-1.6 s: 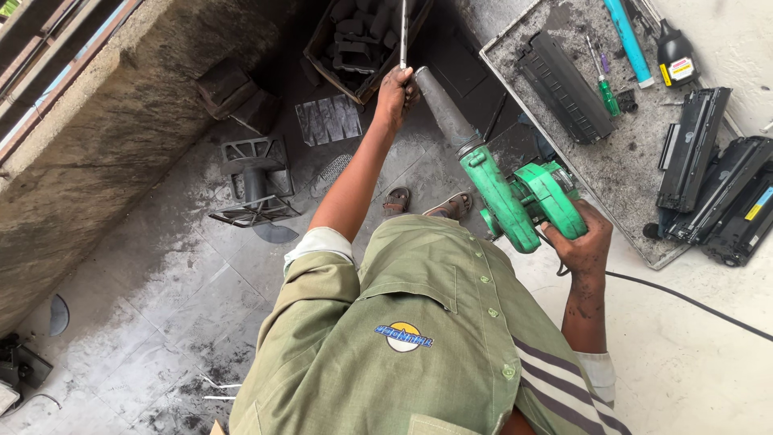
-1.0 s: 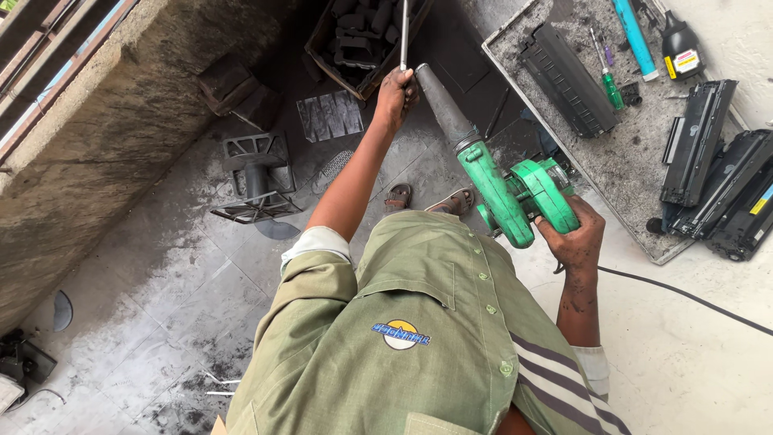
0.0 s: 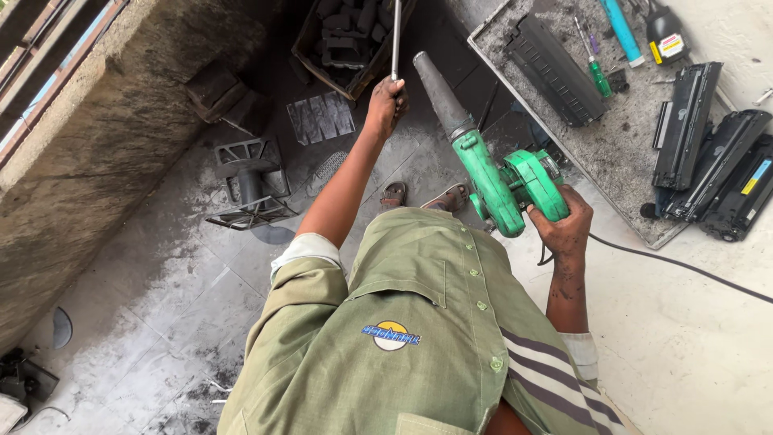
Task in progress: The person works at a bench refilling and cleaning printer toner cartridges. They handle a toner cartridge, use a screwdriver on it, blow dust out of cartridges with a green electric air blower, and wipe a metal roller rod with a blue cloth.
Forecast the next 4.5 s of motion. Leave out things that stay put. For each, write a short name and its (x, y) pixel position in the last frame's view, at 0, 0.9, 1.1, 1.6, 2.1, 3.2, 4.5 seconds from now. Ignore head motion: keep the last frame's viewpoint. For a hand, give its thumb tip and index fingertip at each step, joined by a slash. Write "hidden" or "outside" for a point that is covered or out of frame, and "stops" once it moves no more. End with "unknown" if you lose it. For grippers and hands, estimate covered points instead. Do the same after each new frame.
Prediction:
green electric air blower: (495, 178) (498, 173) (502, 169) (496, 177) (497, 183) (530, 187) (633, 138)
metal roller rod: (396, 36) (407, 36) (406, 35) (406, 6) outside outside outside
left hand: (404, 75)/(397, 85) (413, 77)/(403, 85) (410, 78)/(401, 85) (408, 73)/(405, 78) (395, 45)/(402, 52) (415, 12)/(421, 28) (408, 38)/(403, 51)
right hand: (532, 206)/(541, 191) (533, 205)/(543, 192) (537, 203)/(546, 191) (532, 204)/(540, 189) (536, 208)/(545, 187) (537, 228)/(560, 201) (603, 181)/(622, 175)

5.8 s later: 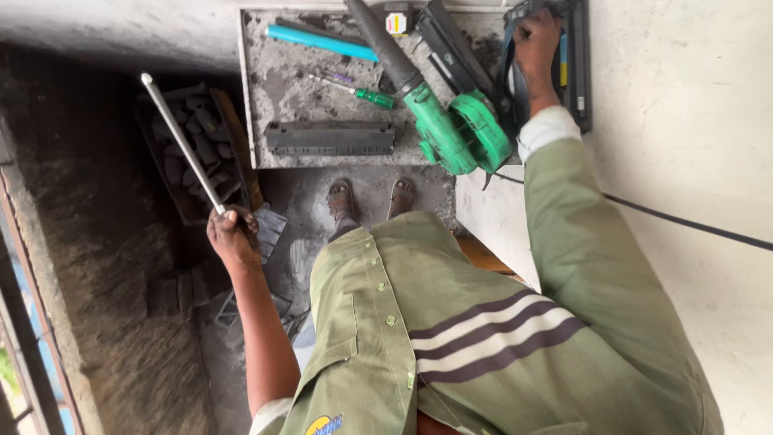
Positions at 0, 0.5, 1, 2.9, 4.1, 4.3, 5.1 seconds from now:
metal roller rod: (184, 145) (198, 112) (223, 85) (274, 93) (309, 99) (281, 79) (321, 92)
blue cloth: (519, 22) (503, 23) (485, 25) hidden (380, 27) (392, 42) (305, 81)
left hand: (232, 212)/(235, 216) (239, 187)/(242, 192) (264, 159)/(264, 164) (284, 155)/(283, 161) (314, 162)/(310, 165) (298, 150)/(297, 155) (314, 132)/(320, 138)

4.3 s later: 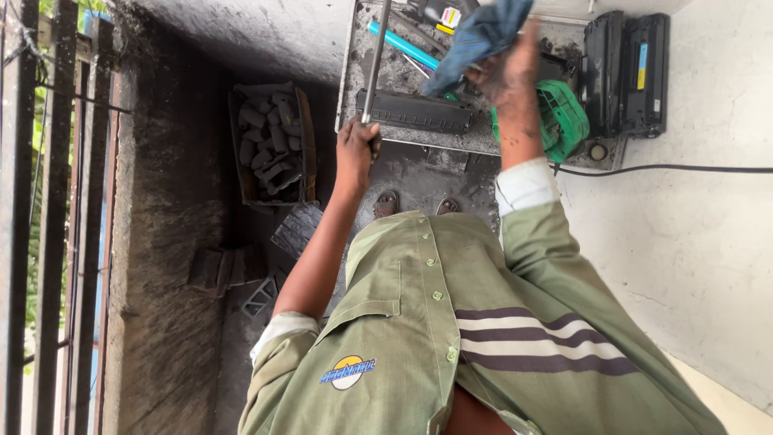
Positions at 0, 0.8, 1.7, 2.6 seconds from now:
metal roller rod: (377, 58) (409, 74) (410, 55) (434, 77)
blue cloth: (479, 40) (398, 61) (403, 81) (436, 55)
left hand: (376, 124)/(373, 129) (394, 110)/(398, 118) (405, 109)/(401, 119) (416, 137)/(405, 136)
right hand: (535, 17)/(476, 17) (406, 57)/(399, 66) (428, 74)/(431, 51) (455, 10)/(436, 28)

